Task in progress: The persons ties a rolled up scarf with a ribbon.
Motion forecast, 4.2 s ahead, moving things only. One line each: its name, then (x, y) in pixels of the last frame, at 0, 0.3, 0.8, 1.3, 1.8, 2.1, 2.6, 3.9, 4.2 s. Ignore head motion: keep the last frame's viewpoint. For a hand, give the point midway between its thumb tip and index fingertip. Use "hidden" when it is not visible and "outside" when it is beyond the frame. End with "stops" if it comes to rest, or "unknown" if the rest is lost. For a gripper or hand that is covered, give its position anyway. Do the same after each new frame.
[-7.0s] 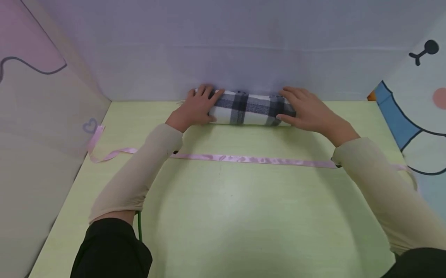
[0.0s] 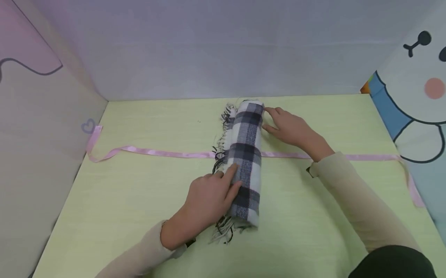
pink satin ribbon: (265, 154) (265, 154) (265, 154) (265, 155) (265, 153) (265, 153) (265, 152) (260, 141) (254, 136)
left hand: (238, 175) (221, 156) (211, 150) (207, 155) (206, 153) (206, 154) (206, 151) (223, 146) (230, 144)
right hand: (264, 118) (267, 129) (274, 150) (276, 154) (276, 152) (274, 152) (280, 149) (261, 138) (254, 134)

